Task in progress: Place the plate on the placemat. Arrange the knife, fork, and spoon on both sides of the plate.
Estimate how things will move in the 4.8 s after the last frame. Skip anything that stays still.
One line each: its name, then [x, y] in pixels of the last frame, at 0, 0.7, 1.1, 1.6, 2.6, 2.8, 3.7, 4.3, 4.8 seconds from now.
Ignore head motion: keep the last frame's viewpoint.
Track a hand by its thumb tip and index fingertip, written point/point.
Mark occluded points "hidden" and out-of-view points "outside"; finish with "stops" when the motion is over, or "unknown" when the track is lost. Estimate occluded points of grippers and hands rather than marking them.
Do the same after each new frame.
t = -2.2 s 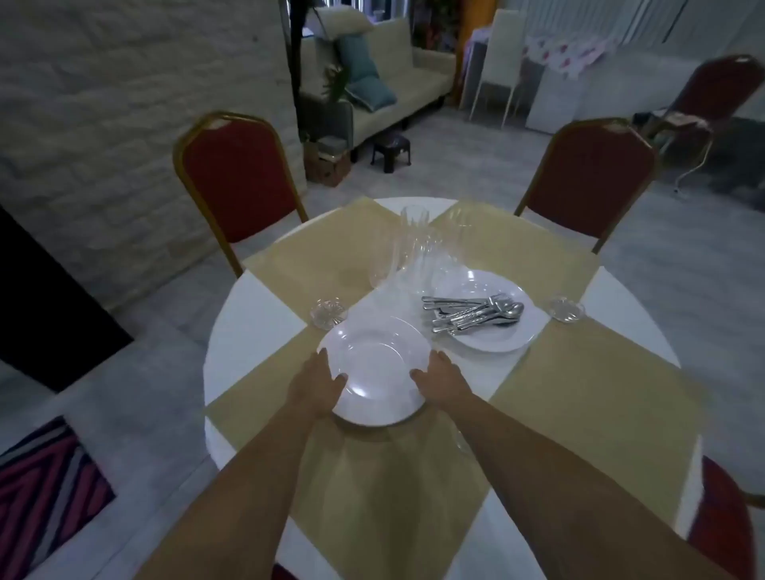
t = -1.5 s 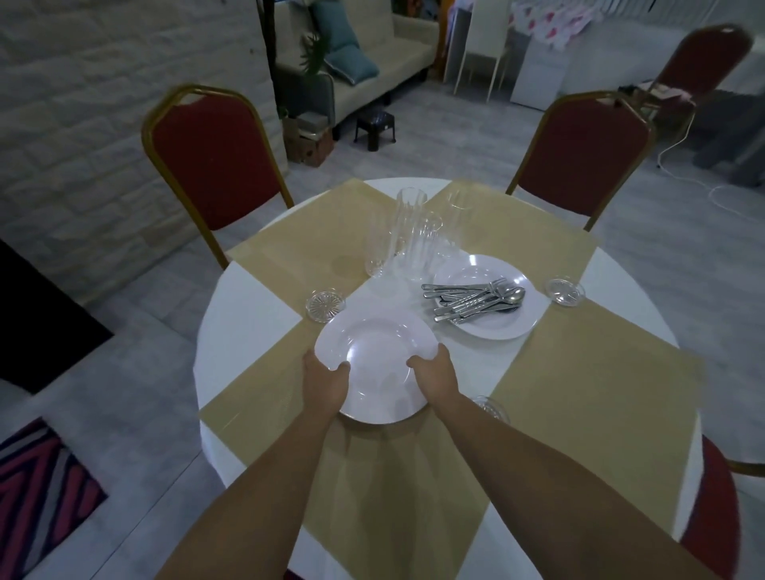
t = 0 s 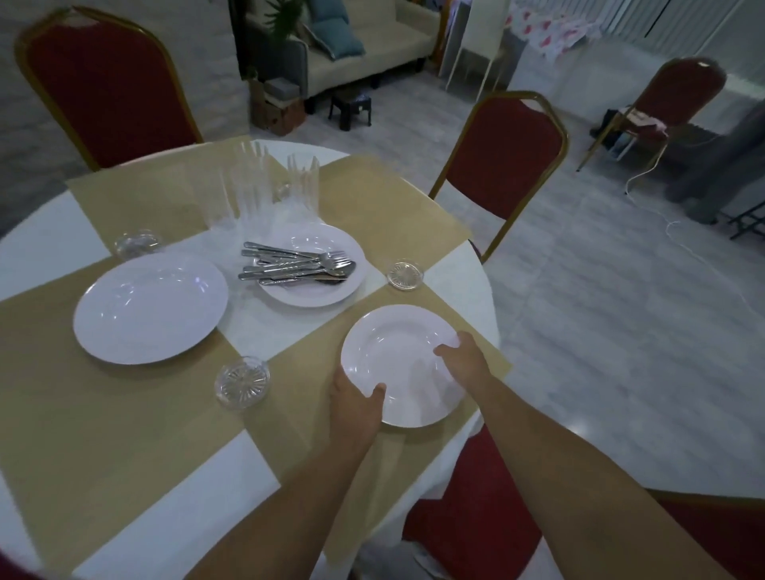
white dinner plate: [404, 365] [407, 358] [415, 353] [420, 349] stops
left hand: [384, 383]/[343, 363] [379, 381]/[346, 356] [392, 381]/[359, 354] [400, 384]/[365, 353] [345, 354]/[331, 324] [310, 329]/[301, 306] [281, 268]/[285, 265] [273, 252]/[287, 252] [287, 259]/[290, 260]
right hand: [438, 347]/[454, 334] [443, 354]/[466, 332] [449, 346]/[470, 325] [449, 337]/[469, 316] [446, 322]/[455, 306] [425, 318]/[423, 313] [298, 290]/[295, 287] [309, 283]/[302, 283] [315, 287]/[307, 289]

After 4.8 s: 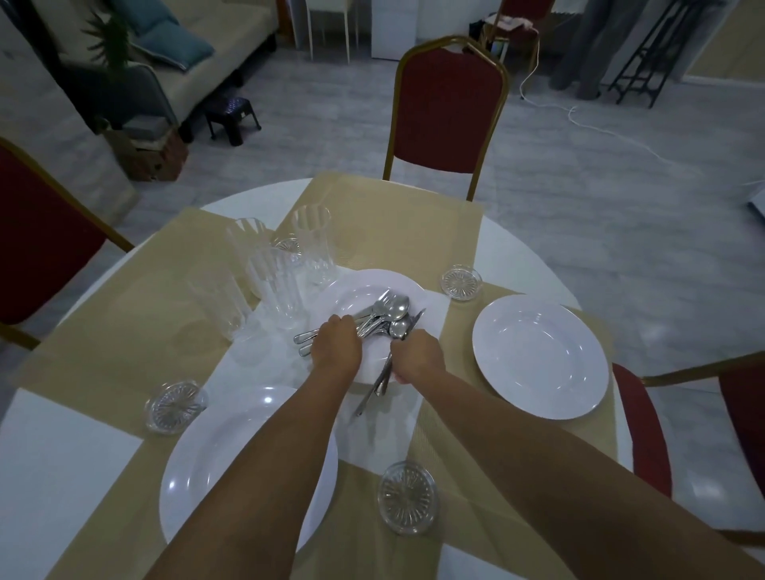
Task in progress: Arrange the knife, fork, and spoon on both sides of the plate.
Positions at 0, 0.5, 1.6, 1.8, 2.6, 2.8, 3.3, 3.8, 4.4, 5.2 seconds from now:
silver table knife: [398, 349] [405, 349] [400, 350] [400, 349] [406, 348] [417, 354] [475, 418] [506, 448] [532, 453] [556, 456]
silver fork: hidden hidden hidden hidden hidden hidden [426, 468] [491, 518] [537, 535] [548, 542]
silver spoon: hidden hidden [371, 306] [375, 306] [368, 337] [368, 363] [421, 448] [470, 499] [515, 526] [525, 531]
left hand: [349, 333]/[348, 332] [351, 337]/[347, 331] [353, 325]/[354, 322] [350, 320]/[352, 317] [363, 351]/[361, 345] [377, 376]/[367, 376] [426, 466]/[437, 473] [490, 514]/[499, 524] [538, 530]/[544, 535] [549, 541]/[551, 545]
right hand: [402, 349]/[399, 356] [412, 353]/[393, 354] [397, 360]/[398, 353] [398, 360]/[400, 353] [399, 364]/[397, 358] [412, 371]/[410, 368] [474, 424]/[474, 427] [523, 445]/[498, 439] [542, 442]/[527, 445] [568, 448]/[568, 458]

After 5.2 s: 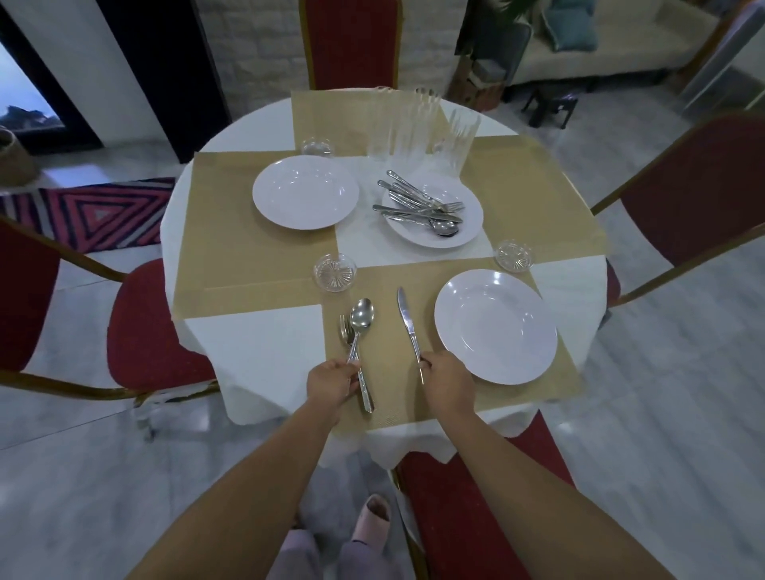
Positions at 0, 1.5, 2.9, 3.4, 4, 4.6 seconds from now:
silver table knife: [414, 338] [420, 334] [417, 306] stops
silver fork: [356, 364] [360, 366] [369, 359] [402, 348] [395, 335] [396, 338]
silver spoon: [354, 342] [358, 343] [376, 326] [355, 329] [367, 335] [372, 336]
left hand: [357, 365]/[356, 367] [360, 364]/[359, 363] [368, 352]/[372, 352] [356, 354]/[364, 351] [363, 357]/[366, 347] [382, 357]/[376, 324]
right hand: [430, 362]/[424, 371] [432, 368]/[432, 371] [380, 327]/[385, 318] [405, 323]/[400, 321] [398, 327]/[397, 313] [404, 343]/[397, 335]

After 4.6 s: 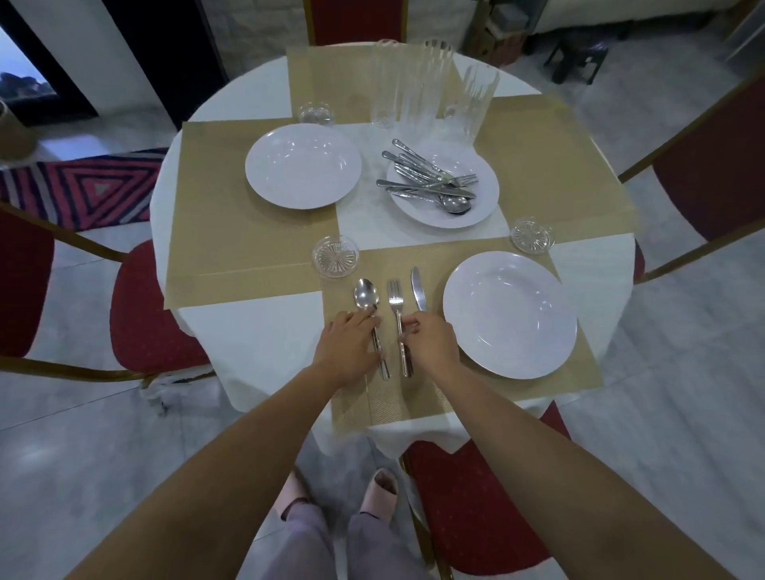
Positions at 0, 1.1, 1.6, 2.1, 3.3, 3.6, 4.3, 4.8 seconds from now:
left hand: [385, 348]/[379, 313] [395, 356]/[378, 310] [396, 357]/[380, 310] [396, 355]/[379, 308] [394, 355]/[376, 310] [393, 356]/[377, 310] [394, 356]/[379, 311] [393, 265]/[378, 238]
right hand: [409, 333]/[402, 324] [406, 341]/[402, 338] [401, 339]/[398, 334] [403, 339]/[402, 334] [401, 342]/[400, 337] [403, 340]/[403, 336] [403, 338]/[403, 336] [445, 262]/[436, 265]

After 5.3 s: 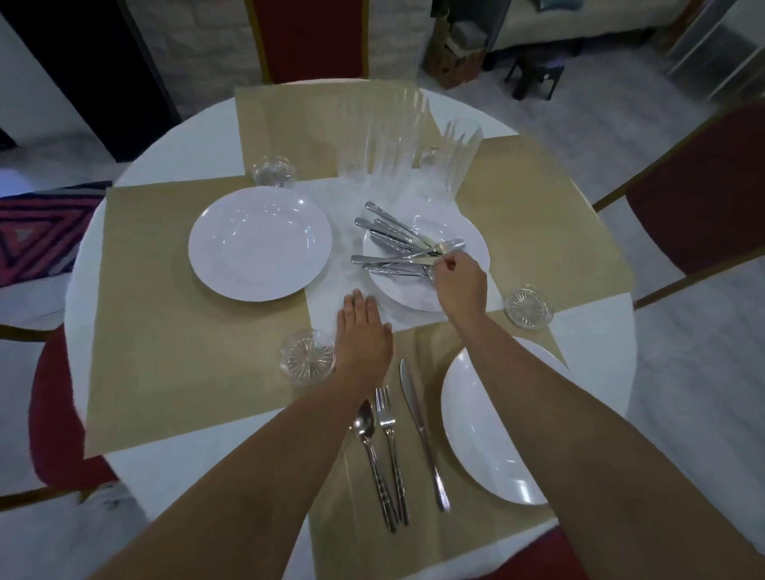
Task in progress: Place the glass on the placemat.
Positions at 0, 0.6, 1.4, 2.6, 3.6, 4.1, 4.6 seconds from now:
tall clear drinking glass: [453, 161] [455, 159] [486, 165] [560, 285] [560, 284] [552, 291] [552, 291]
left hand: [383, 321]/[365, 293] [384, 317]/[368, 297] [386, 314]/[368, 286] [386, 316]/[369, 286] [386, 318]/[369, 288] [382, 359]/[368, 322] [321, 431]/[298, 388]
right hand: [443, 263]/[435, 265] [433, 183]/[475, 181] [461, 176]/[495, 176] [531, 300]/[569, 288] [536, 317]/[564, 299] [471, 363]/[473, 340] [391, 416]/[394, 403]

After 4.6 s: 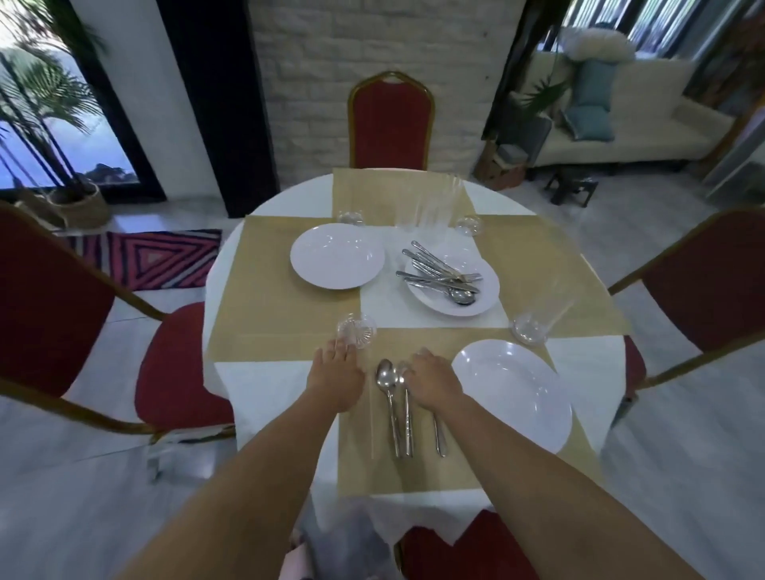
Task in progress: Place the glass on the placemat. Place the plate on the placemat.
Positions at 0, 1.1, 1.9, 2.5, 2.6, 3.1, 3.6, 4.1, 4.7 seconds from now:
white dinner plate: [337, 256] [337, 256] [337, 256] [332, 255] [329, 253] [296, 272] [288, 279] [285, 288] [287, 292]
left hand: [360, 366]/[348, 339] [274, 294]/[274, 274] [309, 249]/[310, 234] [313, 232]/[317, 221] [311, 229]/[317, 218] [283, 247]/[292, 232] [280, 251]/[289, 240] [281, 255]/[289, 248] [282, 258]/[291, 251]
right hand: [409, 370]/[413, 370] [346, 305]/[354, 315] [356, 273]/[378, 277] [347, 266]/[378, 277] [345, 266]/[374, 278] [300, 293]/[329, 306] [287, 306]/[318, 317] [279, 318]/[311, 326] [284, 322]/[315, 330]

